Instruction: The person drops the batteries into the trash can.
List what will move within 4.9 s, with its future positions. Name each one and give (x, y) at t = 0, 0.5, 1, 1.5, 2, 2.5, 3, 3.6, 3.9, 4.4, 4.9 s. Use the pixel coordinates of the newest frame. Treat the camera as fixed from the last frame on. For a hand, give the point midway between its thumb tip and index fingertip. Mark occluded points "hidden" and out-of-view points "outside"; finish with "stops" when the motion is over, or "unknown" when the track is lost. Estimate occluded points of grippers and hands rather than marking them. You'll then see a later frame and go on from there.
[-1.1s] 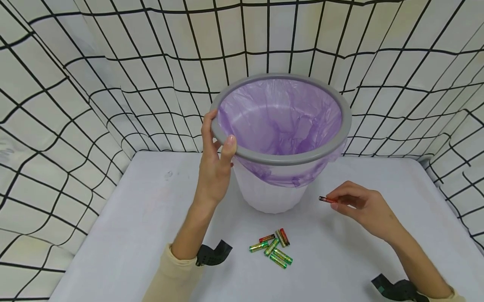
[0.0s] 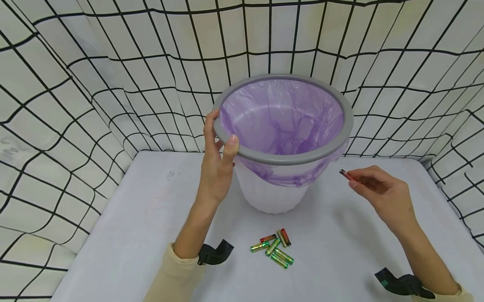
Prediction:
thin red and black battery: (347, 175) (356, 164) (360, 154) (365, 139) (364, 126) (357, 116) (347, 109) hidden hidden hidden hidden
left hand: (219, 123) (220, 123) (220, 124) (220, 124) (221, 123) (220, 123) (221, 122) (221, 123) (222, 123) (224, 120) (229, 116)
right hand: (339, 180) (349, 168) (353, 159) (357, 145) (358, 132) (351, 121) (342, 114) (334, 110) (335, 112) stops

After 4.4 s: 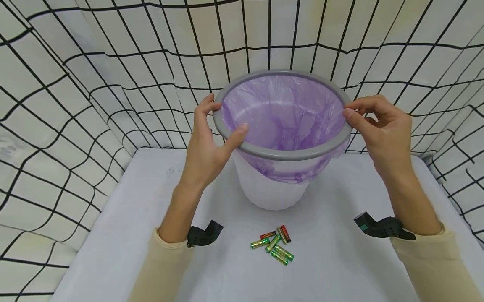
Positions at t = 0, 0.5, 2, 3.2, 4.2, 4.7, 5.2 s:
right hand: (336, 111) (336, 112) (331, 167) (304, 199) (287, 232) (282, 244) (278, 253)

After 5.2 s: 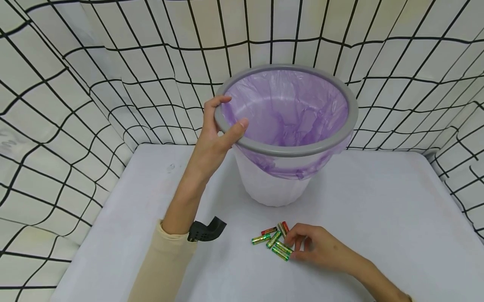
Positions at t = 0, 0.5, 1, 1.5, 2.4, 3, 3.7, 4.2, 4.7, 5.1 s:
green and gold battery: (284, 248) (284, 248) (285, 248) (287, 241) (302, 220) (308, 209) (312, 204) (318, 197) (330, 188) (341, 180)
right hand: (279, 249) (278, 251) (277, 251) (281, 242) (295, 222) (301, 211) (305, 206) (310, 200) (322, 192) (335, 185)

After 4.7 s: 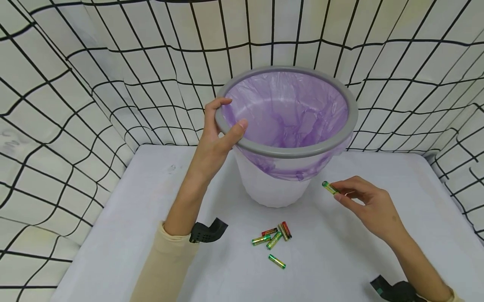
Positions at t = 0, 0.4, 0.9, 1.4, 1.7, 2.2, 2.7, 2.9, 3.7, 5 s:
green and gold battery: (330, 189) (342, 181) (349, 171) (357, 162) (363, 155) (364, 143) (367, 134) (368, 130) (362, 110) (343, 102)
right hand: (323, 193) (335, 186) (343, 176) (351, 167) (357, 161) (357, 149) (361, 141) (361, 137) (358, 116) (341, 109)

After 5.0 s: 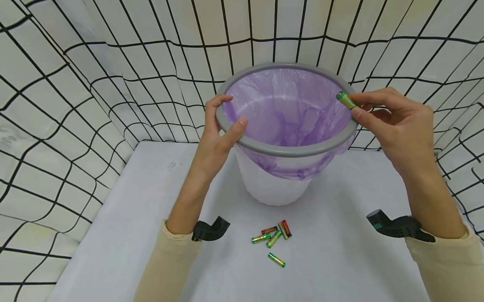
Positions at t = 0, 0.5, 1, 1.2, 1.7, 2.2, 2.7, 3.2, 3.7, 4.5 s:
right hand: (345, 108) (349, 113) (353, 123) (352, 129) (347, 148) (342, 164) (333, 177) (319, 187) (309, 199) (295, 215)

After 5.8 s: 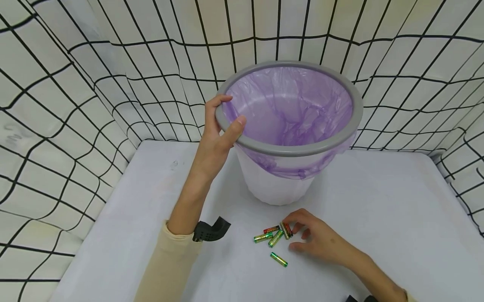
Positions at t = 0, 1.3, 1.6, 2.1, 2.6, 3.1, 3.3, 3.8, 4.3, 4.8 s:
red and black battery: (289, 229) (291, 230) (297, 227) (306, 215) (315, 206) (326, 196) (328, 193) (336, 186) (341, 179) (346, 170)
right hand: (276, 234) (279, 233) (285, 228) (294, 216) (303, 207) (314, 198) (316, 196) (323, 188) (330, 181) (337, 173)

